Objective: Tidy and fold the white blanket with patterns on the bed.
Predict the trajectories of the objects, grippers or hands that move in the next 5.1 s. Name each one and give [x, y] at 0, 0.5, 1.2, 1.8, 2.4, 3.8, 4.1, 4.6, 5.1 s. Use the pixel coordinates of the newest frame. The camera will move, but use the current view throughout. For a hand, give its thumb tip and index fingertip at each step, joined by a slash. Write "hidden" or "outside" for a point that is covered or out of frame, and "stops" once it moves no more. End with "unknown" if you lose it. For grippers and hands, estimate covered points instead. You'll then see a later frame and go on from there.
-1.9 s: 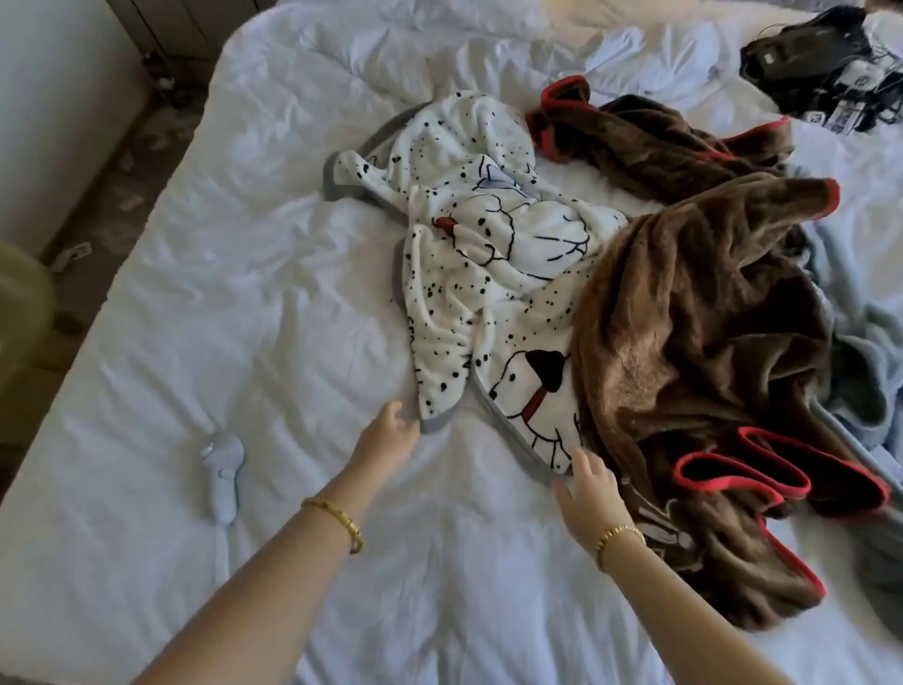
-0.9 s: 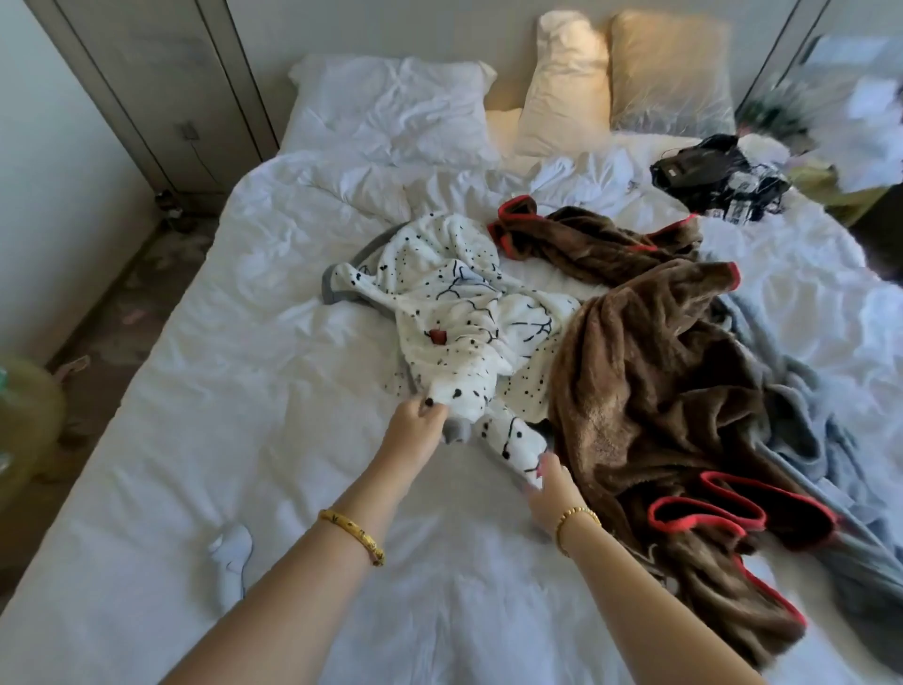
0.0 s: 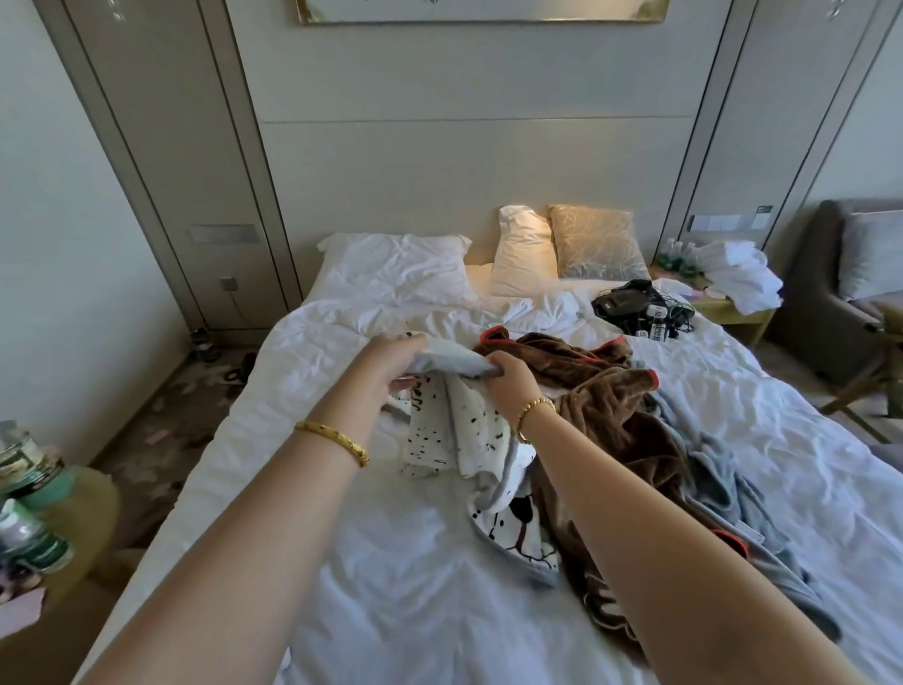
white spotted dog-print blanket with grey trim: [463, 431] [455, 429] [439, 424] [445, 458] [431, 428] [436, 489] [436, 487] [420, 471] [434, 485]
left hand: [425, 338]/[421, 344] [443, 336]/[433, 342] [402, 316]/[410, 311] [426, 361]/[431, 348] [355, 314]/[357, 340] [425, 442]/[420, 407] [401, 425]/[409, 403] [402, 363]/[398, 350] [423, 382]/[429, 389]
right hand: [492, 379]/[482, 379] [477, 389]/[477, 393] [460, 367]/[457, 366] [426, 355]/[420, 360] [494, 392]/[489, 381] [438, 429]/[421, 423] [475, 472]/[469, 473] [456, 332]/[452, 330] [440, 392]/[443, 387]

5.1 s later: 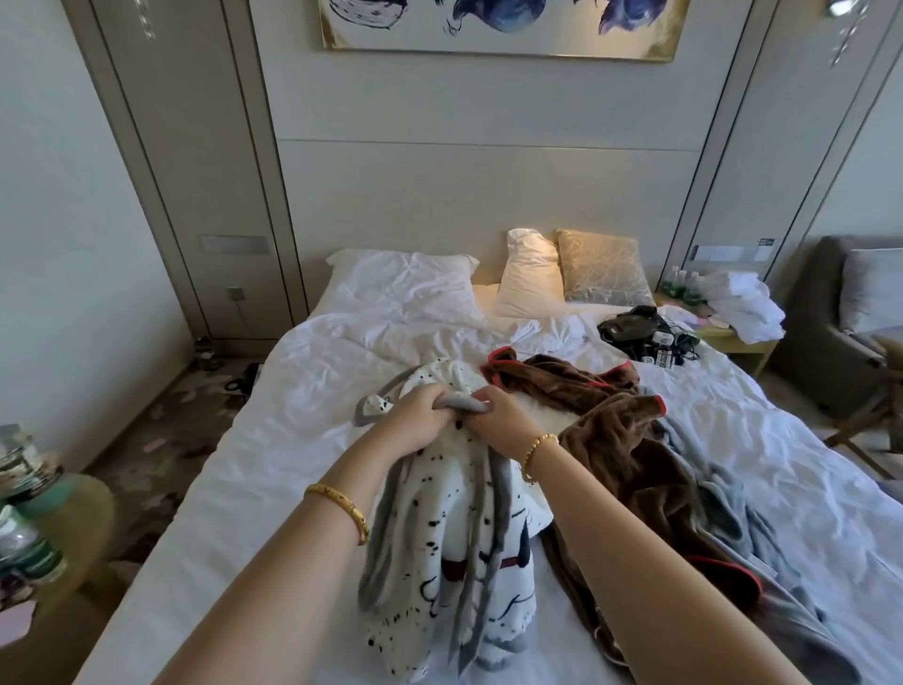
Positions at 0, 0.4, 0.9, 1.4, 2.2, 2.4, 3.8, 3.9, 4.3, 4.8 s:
white spotted dog-print blanket with grey trim: [451, 508] [457, 520] [463, 531] [452, 527] [453, 531] [456, 533] [458, 530] [458, 531] [465, 532] [466, 535]
left hand: [450, 404]/[455, 411] [440, 432]/[443, 434] [467, 450]/[474, 445] [462, 467]/[455, 425] [461, 461]/[474, 425] [461, 439]/[474, 440] [450, 427]/[452, 419] [470, 433]/[486, 428] [480, 436]/[497, 428] [478, 444]/[505, 419]
right hand: [465, 415]/[468, 410] [535, 479]/[519, 481] [494, 453]/[492, 452] [520, 438]/[497, 429] [500, 437]/[488, 435] [501, 435]/[504, 436] [481, 439]/[469, 448] [486, 426]/[483, 429] [496, 421]/[506, 418] [497, 418]/[508, 418]

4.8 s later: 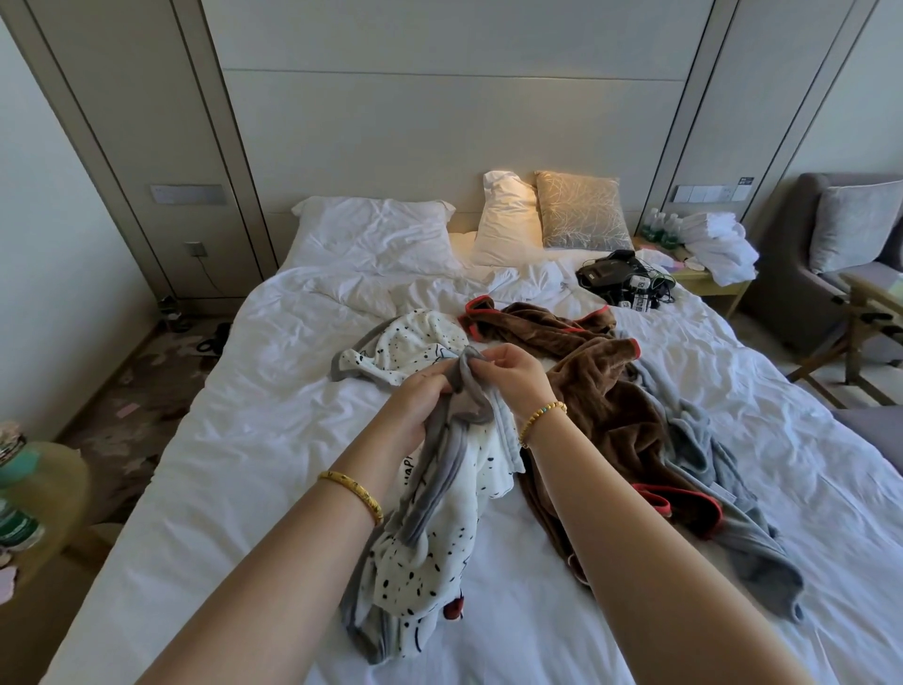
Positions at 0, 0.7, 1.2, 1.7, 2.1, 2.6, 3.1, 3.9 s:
left hand: [448, 391]/[476, 365] [460, 376]/[461, 369] [460, 433]/[439, 450] [432, 376]/[444, 375] [452, 393]/[440, 411] [419, 419]/[401, 445] [462, 417]/[456, 416] [433, 418]/[428, 420]
right hand: [467, 364]/[477, 363] [460, 366]/[461, 376] [511, 327]/[510, 343] [436, 376]/[452, 376] [467, 388]/[472, 400] [540, 367]/[541, 371] [462, 431]/[463, 420] [453, 450]/[460, 367]

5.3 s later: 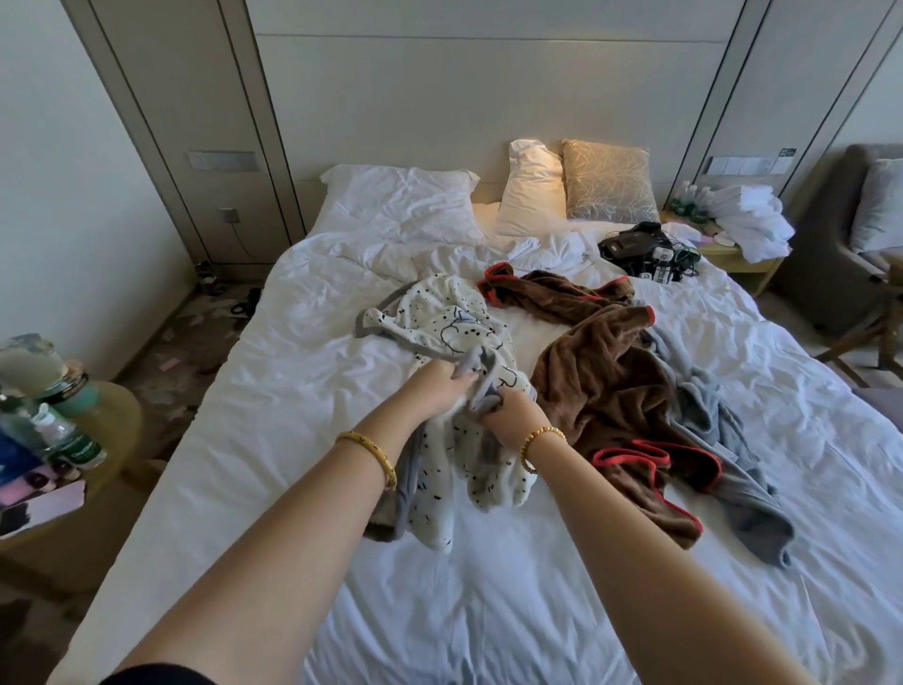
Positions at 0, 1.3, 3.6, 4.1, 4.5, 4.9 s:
white spotted dog-print blanket with grey trim: [454, 417] [453, 389] hidden hidden hidden [461, 555]
left hand: [475, 367]/[460, 387] [395, 524]/[399, 504] unknown
right hand: [475, 414]/[480, 410] [520, 503]/[522, 496] unknown

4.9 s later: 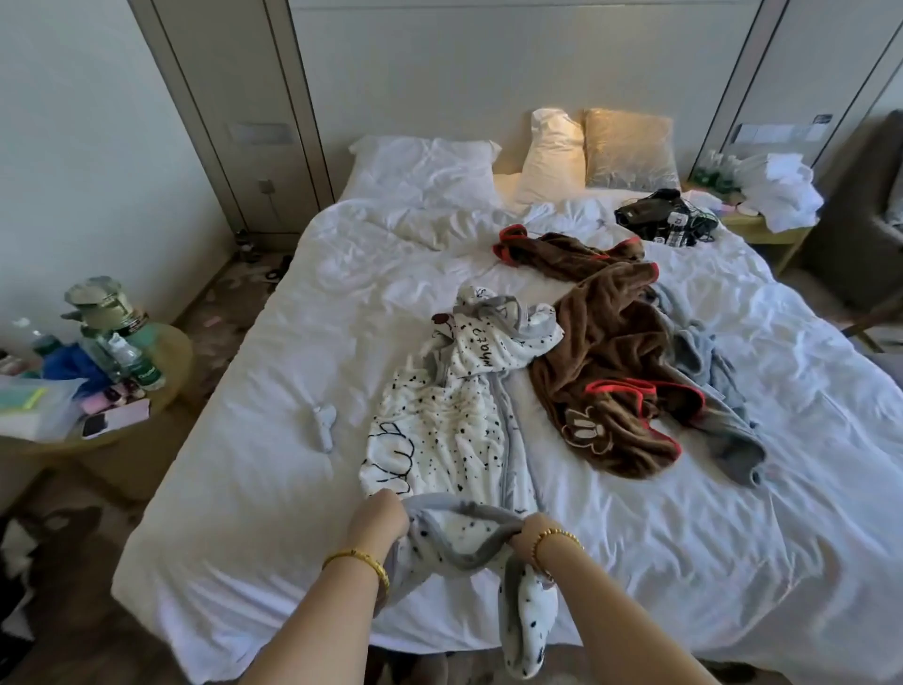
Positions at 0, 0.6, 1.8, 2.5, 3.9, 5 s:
white spotted dog-print blanket with grey trim: [454, 431] [450, 414] [436, 267] [436, 129] [423, 354] [424, 323]
left hand: [398, 517]/[386, 512] [391, 452]/[389, 453] [413, 215]/[408, 212] [402, 34]/[397, 17] [389, 415]/[388, 416] [381, 359]/[388, 349]
right hand: [508, 543]/[517, 538] [496, 462]/[505, 458] [454, 226]/[456, 219] [464, 44]/[466, 8] [469, 425]/[471, 418] [505, 363]/[506, 356]

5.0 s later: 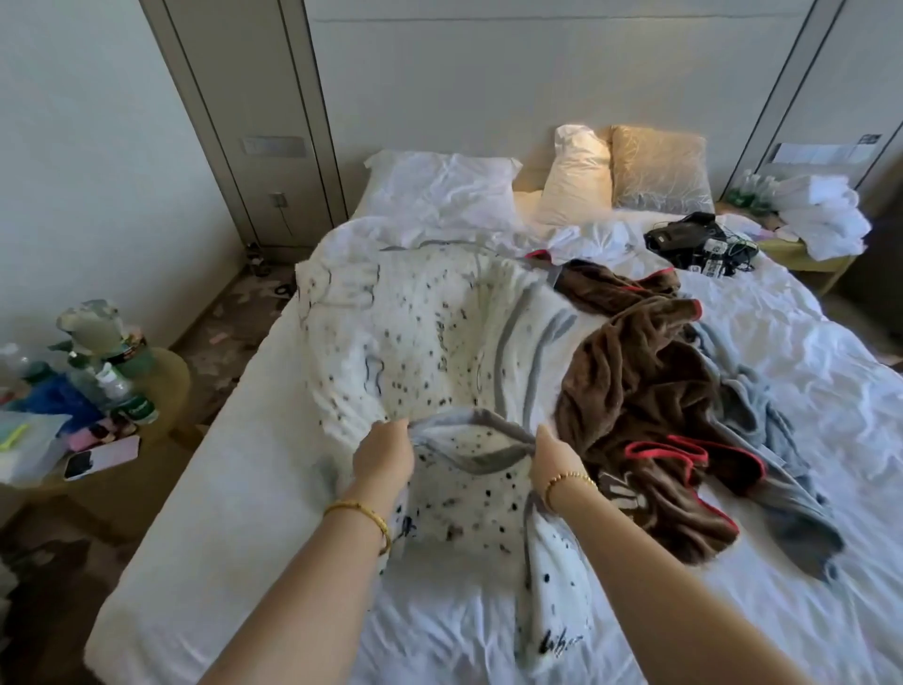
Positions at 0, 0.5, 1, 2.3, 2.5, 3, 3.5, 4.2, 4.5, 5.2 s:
white spotted dog-print blanket with grey trim: [444, 388] [442, 423] [455, 428] [437, 458] [431, 445] [429, 466] [429, 474] [435, 480] [438, 484] [440, 496]
left hand: [393, 433]/[400, 416] [544, 512]/[559, 418] [486, 449]/[488, 457] [445, 470]/[448, 486] [370, 501]/[379, 482] [423, 465]/[444, 488] [342, 493]/[362, 470] [354, 511]/[341, 513] [369, 481]/[375, 454] [444, 455]/[451, 435]
right hand: [543, 444]/[542, 430] [529, 426]/[528, 431] [501, 435]/[517, 408] [509, 464]/[489, 453] [577, 443]/[549, 417] [480, 542]/[473, 508] [478, 510]/[492, 523] [509, 549]/[518, 565] [499, 575]/[513, 587] [520, 490]/[509, 497]

